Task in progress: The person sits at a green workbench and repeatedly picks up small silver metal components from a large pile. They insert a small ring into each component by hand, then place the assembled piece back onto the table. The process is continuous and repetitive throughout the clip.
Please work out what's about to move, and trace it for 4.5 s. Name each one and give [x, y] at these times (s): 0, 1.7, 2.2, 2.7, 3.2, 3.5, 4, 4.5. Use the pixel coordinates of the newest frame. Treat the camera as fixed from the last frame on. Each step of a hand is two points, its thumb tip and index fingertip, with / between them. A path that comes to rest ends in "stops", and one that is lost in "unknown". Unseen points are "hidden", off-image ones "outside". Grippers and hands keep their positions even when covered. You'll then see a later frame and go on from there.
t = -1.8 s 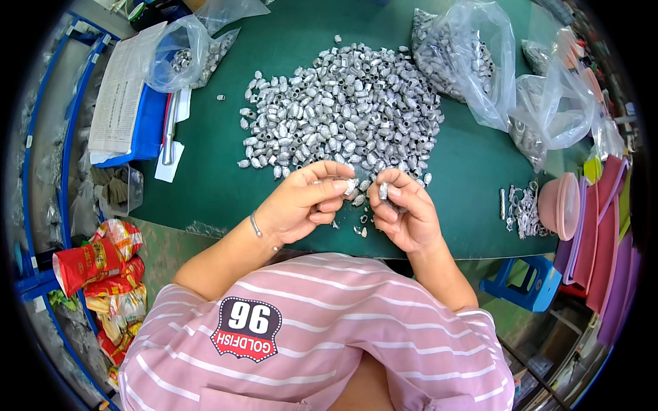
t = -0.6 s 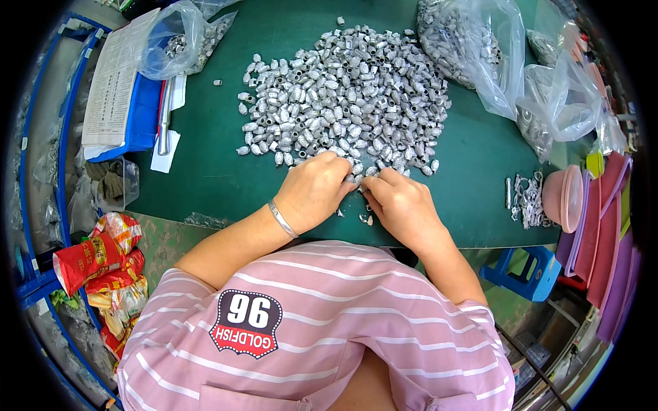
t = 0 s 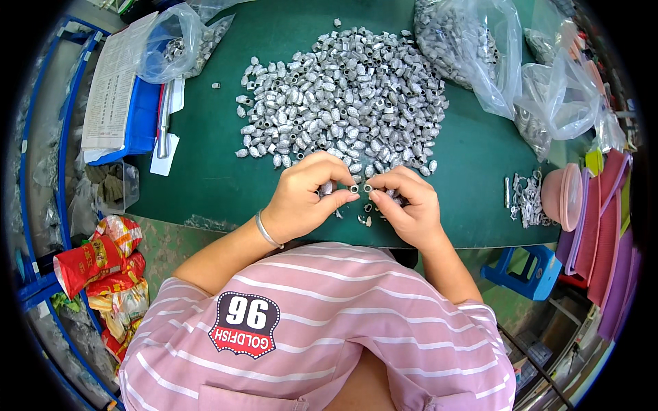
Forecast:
handful of silver metal components: [394, 195] hidden [416, 192] [409, 199] [374, 199] hidden hidden hidden
left hand: [351, 193]/[350, 182] [350, 167]/[352, 162] [357, 185]/[360, 175] [353, 174]/[363, 167] [365, 183]/[365, 178] [398, 192]/[407, 183] [347, 162]/[353, 155] [361, 178]/[370, 173]
right hand: [373, 196]/[373, 183] [370, 188]/[370, 180] [397, 195]/[392, 185] [416, 166]/[403, 173] [380, 164]/[364, 175] [397, 149]/[380, 146] [510, 34]/[507, 25] [412, 184]/[409, 177]

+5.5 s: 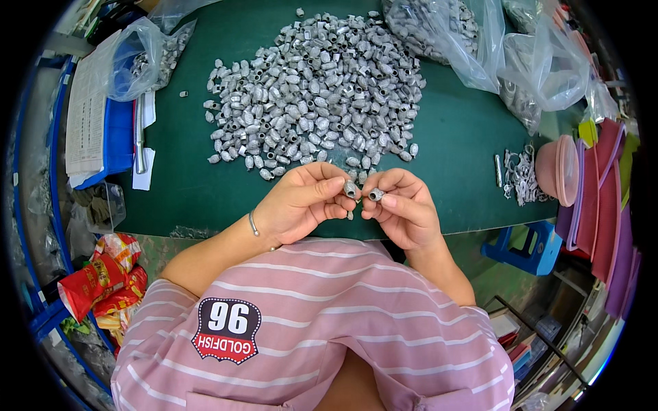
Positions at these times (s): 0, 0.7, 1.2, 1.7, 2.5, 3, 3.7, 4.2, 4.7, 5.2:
silver oval metal component: hidden hidden hidden hidden hidden [358, 187] [337, 182] hidden hidden hidden
silver oval metal component: hidden hidden hidden hidden hidden [369, 192] [400, 184] hidden hidden hidden
handful of silver metal components: hidden hidden hidden hidden hidden [321, 182] [314, 201] hidden hidden hidden
left hand: [334, 180]/[344, 180] [346, 164]/[354, 156] [353, 184]/[356, 172] [344, 175]/[358, 163] [344, 183]/[348, 170] [352, 198]/[353, 182] [336, 187]/[349, 172] [354, 147]/[352, 137] [354, 163]/[354, 150] [343, 158]/[358, 160]
right hand: [389, 198]/[384, 186] [377, 179]/[383, 170] [375, 191]/[379, 180] [392, 179]/[381, 168] [366, 192]/[365, 181] [368, 197]/[375, 187] [406, 178]/[397, 174] [371, 157]/[385, 154] [375, 169]/[380, 157] [396, 164]/[379, 155]

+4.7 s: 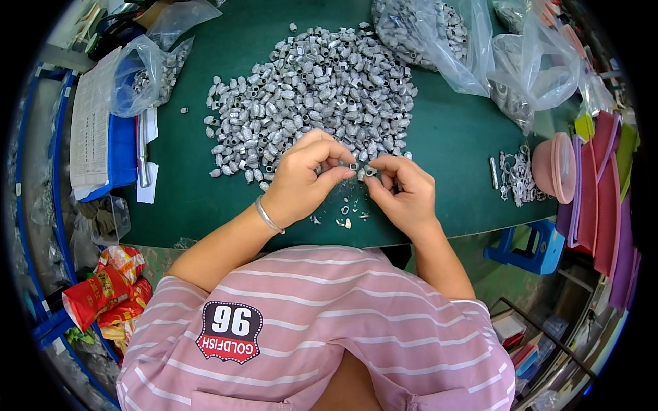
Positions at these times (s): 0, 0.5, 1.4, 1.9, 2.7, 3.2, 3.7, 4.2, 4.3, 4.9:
silver oval metal component: hidden hidden hidden [364, 177] [355, 182] [351, 179] [348, 176] [349, 172] [350, 172] [340, 131]
silver oval metal component: hidden hidden hidden hidden hidden hidden hidden [361, 175] [361, 176] [378, 174]
handful of silver metal components: hidden hidden hidden [335, 172] [329, 181] [323, 181] [317, 179] [319, 178] [319, 179] hidden
left hand: [349, 174]/[349, 161] [338, 169]/[353, 171] [351, 160]/[349, 154] [358, 184]/[359, 171] [352, 189]/[350, 178] [348, 189]/[347, 177] [346, 185]/[344, 173] [344, 178]/[349, 168] [343, 178]/[350, 169] [330, 129]/[342, 129]
right hand: [370, 179]/[375, 167] [390, 173]/[373, 165] [376, 187]/[371, 178] [401, 162]/[388, 165] [388, 169]/[376, 175] [396, 154]/[393, 165] [371, 157]/[379, 150] [361, 186]/[365, 168] [360, 186]/[364, 169] [375, 184]/[377, 172]

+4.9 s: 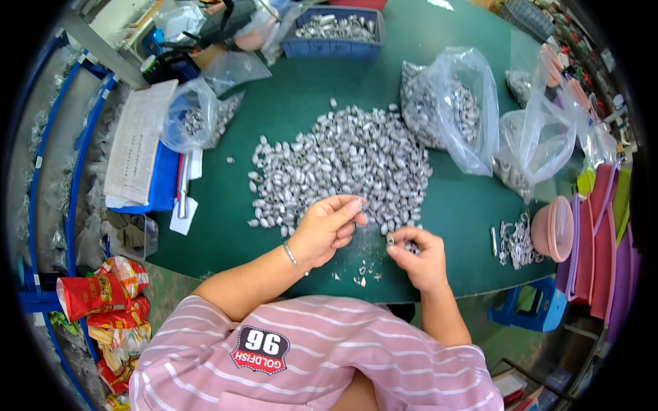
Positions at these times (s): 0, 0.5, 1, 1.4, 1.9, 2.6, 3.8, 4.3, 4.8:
silver oval metal component: [391, 241] [400, 244] [405, 241] [414, 249] hidden hidden hidden hidden hidden
handful of silver metal components: hidden hidden hidden [319, 249] [324, 259] [336, 268] stops
left hand: [355, 201]/[365, 202] [326, 49]/[331, 51] [330, 199]/[341, 197] [332, 229]/[344, 228] [341, 237]/[352, 238] [351, 251]/[362, 252] [341, 239]/[347, 253] stops
right hand: [388, 249]/[391, 240] [395, 250]/[399, 240] [410, 246]/[408, 232] [422, 236]/[412, 237] [385, 242]/[391, 235] [413, 242]/[399, 236] [412, 235]/[403, 229] [412, 233]/[411, 229] [400, 241]/[401, 234]

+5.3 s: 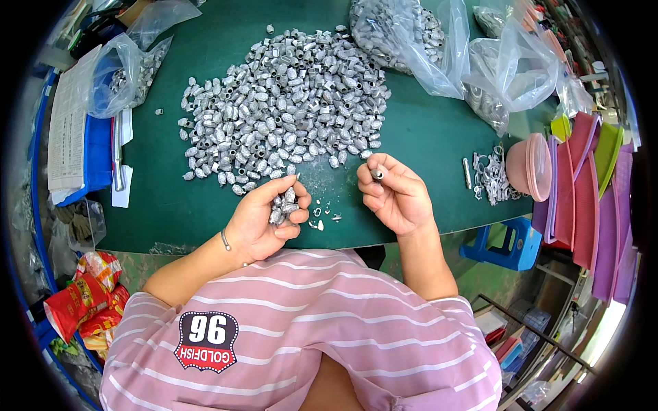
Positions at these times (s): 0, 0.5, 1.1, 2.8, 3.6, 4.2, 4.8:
right hand: [385, 170]/[374, 161] [373, 177]/[378, 167] [392, 174]/[380, 167] [401, 162]/[398, 155] [380, 157]/[373, 161] [384, 152]/[380, 152] [376, 159]/[374, 150]

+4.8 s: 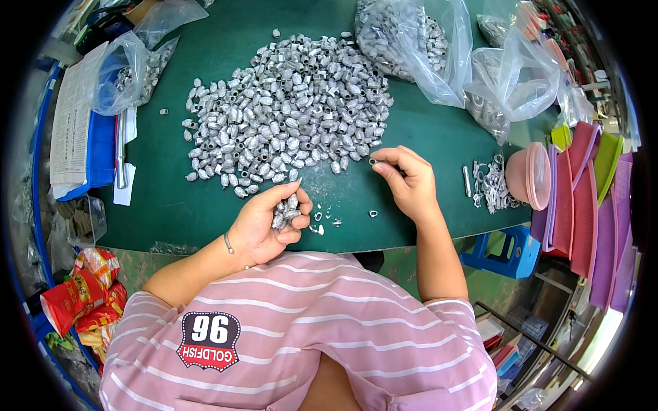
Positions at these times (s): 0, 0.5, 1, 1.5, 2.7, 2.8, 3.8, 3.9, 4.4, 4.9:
handful of silver metal components: [286, 212] [286, 212] [286, 213] [303, 223] [303, 229] [303, 228] [295, 222] stops
silver oval metal component: [373, 161] [387, 168] [381, 168] [333, 198] [325, 209] [325, 209] hidden hidden hidden hidden
silver oval metal component: hidden hidden hidden hidden hidden hidden [362, 162] [363, 168] [380, 170] hidden
right hand: [376, 166]/[376, 156] [397, 166]/[386, 153] [387, 167]/[379, 160] [334, 204]/[349, 178] [324, 213]/[329, 203] [325, 213]/[329, 201] [365, 167]/[371, 159] [364, 174]/[371, 164] [389, 166]/[384, 157] [357, 163]/[360, 153]

